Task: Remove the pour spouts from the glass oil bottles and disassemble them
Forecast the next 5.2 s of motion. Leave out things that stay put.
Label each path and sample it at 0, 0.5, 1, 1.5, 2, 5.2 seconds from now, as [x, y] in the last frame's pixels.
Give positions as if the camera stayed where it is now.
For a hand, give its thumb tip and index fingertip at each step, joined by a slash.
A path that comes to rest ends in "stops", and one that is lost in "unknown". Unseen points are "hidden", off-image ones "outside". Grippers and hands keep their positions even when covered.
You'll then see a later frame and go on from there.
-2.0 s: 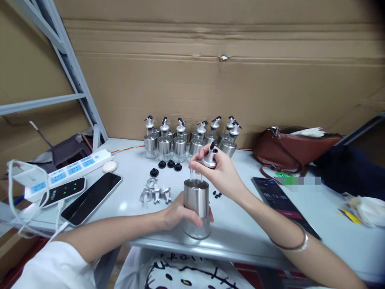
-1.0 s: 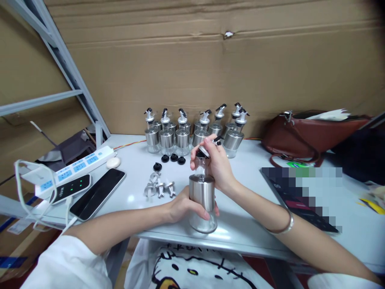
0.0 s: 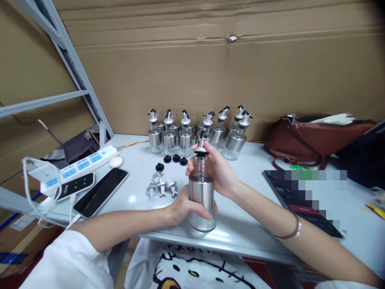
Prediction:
glass oil bottle with steel sleeve and spout: [202, 192] [200, 189] [202, 194] [202, 192] [228, 149] [219, 140]
silver pour spout body: [173, 189] [173, 189] [173, 189] [173, 189] [173, 189] [195, 189]
left hand: [211, 215]/[214, 206] [209, 210]/[213, 205] [211, 216]/[213, 209] [209, 213]/[212, 208] [198, 175]/[211, 181] unknown
right hand: [203, 140]/[193, 150] [203, 143]/[189, 151] [205, 145]/[193, 158] [207, 149]/[199, 153] [263, 103]/[243, 112] [200, 189]/[200, 194]

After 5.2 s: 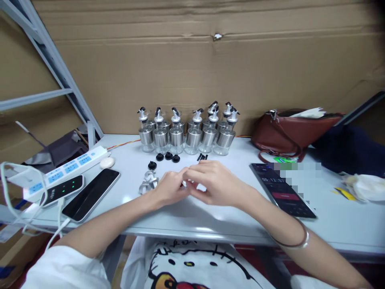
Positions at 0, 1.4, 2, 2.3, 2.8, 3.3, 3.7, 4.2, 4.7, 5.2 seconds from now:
silver pour spout body: [185, 184] [196, 188] [196, 188] [198, 195] [195, 185] [194, 183] [194, 182] [192, 181] [193, 182] [193, 184]
tiny black spout plug: hidden hidden hidden hidden hidden [207, 181] [204, 180] [201, 168] [196, 173] hidden
right hand: [190, 184]/[190, 189] [218, 173]/[218, 177] [215, 178]/[215, 183] [212, 178]/[212, 184] [212, 178]/[206, 177] [212, 178]/[206, 182] [210, 180]/[204, 183] [203, 168]/[199, 169] [198, 175]/[196, 175] [200, 176]/[188, 174]

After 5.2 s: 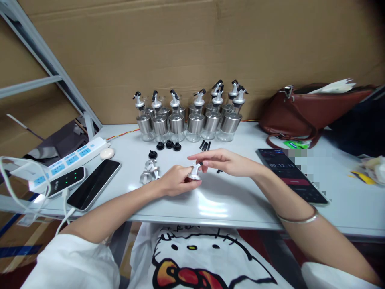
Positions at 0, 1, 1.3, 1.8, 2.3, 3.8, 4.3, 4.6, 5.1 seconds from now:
silver pour spout body: [195, 173] [196, 167] [199, 155] [218, 146] [212, 143] [200, 153] [199, 154] stops
round black spout stopper: [152, 155] [152, 155] hidden hidden hidden [188, 153] stops
left hand: [200, 182]/[189, 182] [196, 175]/[189, 169] [167, 147]/[164, 143] [159, 150]/[153, 148] [160, 149]/[158, 148] [186, 158]/[185, 154] stops
right hand: [202, 164]/[189, 162] [204, 158]/[197, 161] [205, 146]/[197, 146] [217, 133]/[220, 144] [215, 130]/[211, 139] [201, 152]/[202, 150] [199, 154]/[200, 151] stops

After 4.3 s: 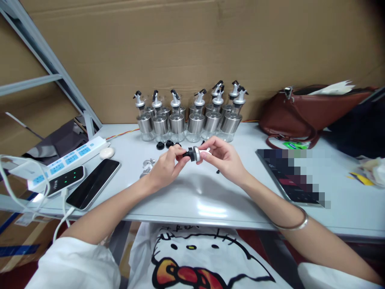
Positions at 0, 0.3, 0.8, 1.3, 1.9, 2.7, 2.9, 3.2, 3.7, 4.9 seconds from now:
left hand: [187, 159]/[186, 155] [188, 159]/[185, 156] [188, 159]/[185, 156] [188, 159]/[185, 157] [190, 165]/[189, 161] [190, 165]/[189, 162] [191, 168]/[191, 163] [191, 167]/[193, 160] [193, 163]/[188, 156] [190, 164]/[191, 155]
right hand: [200, 154]/[200, 151] [200, 155]/[201, 152] [200, 156]/[202, 154] [199, 157]/[202, 154] [200, 158]/[203, 156] [200, 159]/[204, 157] [200, 160]/[202, 157] [199, 160]/[201, 156] [196, 155]/[196, 155] [194, 167]/[186, 158]

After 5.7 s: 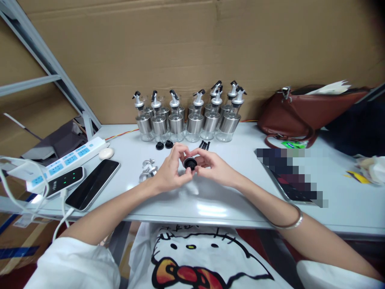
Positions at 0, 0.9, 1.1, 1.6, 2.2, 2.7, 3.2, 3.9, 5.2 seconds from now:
silver pour spout body: [192, 159] hidden hidden [192, 150] [190, 149] [189, 149] [189, 151] [192, 162] [196, 159]
round black spout stopper: [190, 164] [191, 168] [190, 168] [192, 157] [190, 155] [189, 156] [187, 158] [192, 168] [194, 167]
thin black spout lever: hidden hidden hidden hidden hidden hidden hidden [208, 150] [199, 153]
left hand: [189, 171]/[190, 158] [190, 172]/[195, 168] [190, 172]/[194, 165] [192, 162]/[193, 151] [189, 162]/[195, 149] [189, 162]/[197, 149] [187, 163]/[197, 152] [189, 170]/[198, 163] [192, 170]/[199, 163]
right hand: [195, 172]/[187, 161] [196, 174]/[193, 166] [195, 173]/[192, 166] [194, 164]/[198, 152] [194, 158]/[194, 149] [193, 160]/[195, 153] [196, 157]/[194, 153] [216, 155]/[208, 155] [205, 157]/[205, 158]

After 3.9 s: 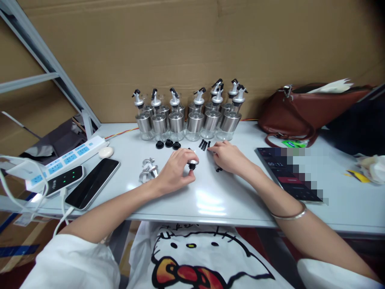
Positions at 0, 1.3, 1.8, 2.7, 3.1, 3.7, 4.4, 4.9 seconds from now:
silver pour spout body: [192, 161] [196, 158] [196, 158] [198, 163] [198, 162] [202, 168] [201, 170] [199, 167]
round black spout stopper: [192, 167] [194, 166] [194, 166] [196, 171] [196, 170] [198, 176] [197, 179] [194, 174]
thin black spout lever: [209, 149] [199, 152] [199, 152] [201, 156] [201, 153] [204, 159] stops
left hand: [189, 169]/[198, 162] [192, 169]/[200, 162] [191, 169]/[198, 163] [193, 174]/[199, 167] [193, 173]/[199, 167] [195, 178]/[201, 173] [193, 180]/[201, 177] [190, 174]/[200, 172]
right hand: [216, 154]/[208, 154] [205, 156]/[205, 157] [205, 157]/[205, 158] [204, 161]/[206, 160] [204, 158]/[207, 159] [208, 166]/[200, 161] [208, 173]/[198, 167] [203, 171]/[199, 166]

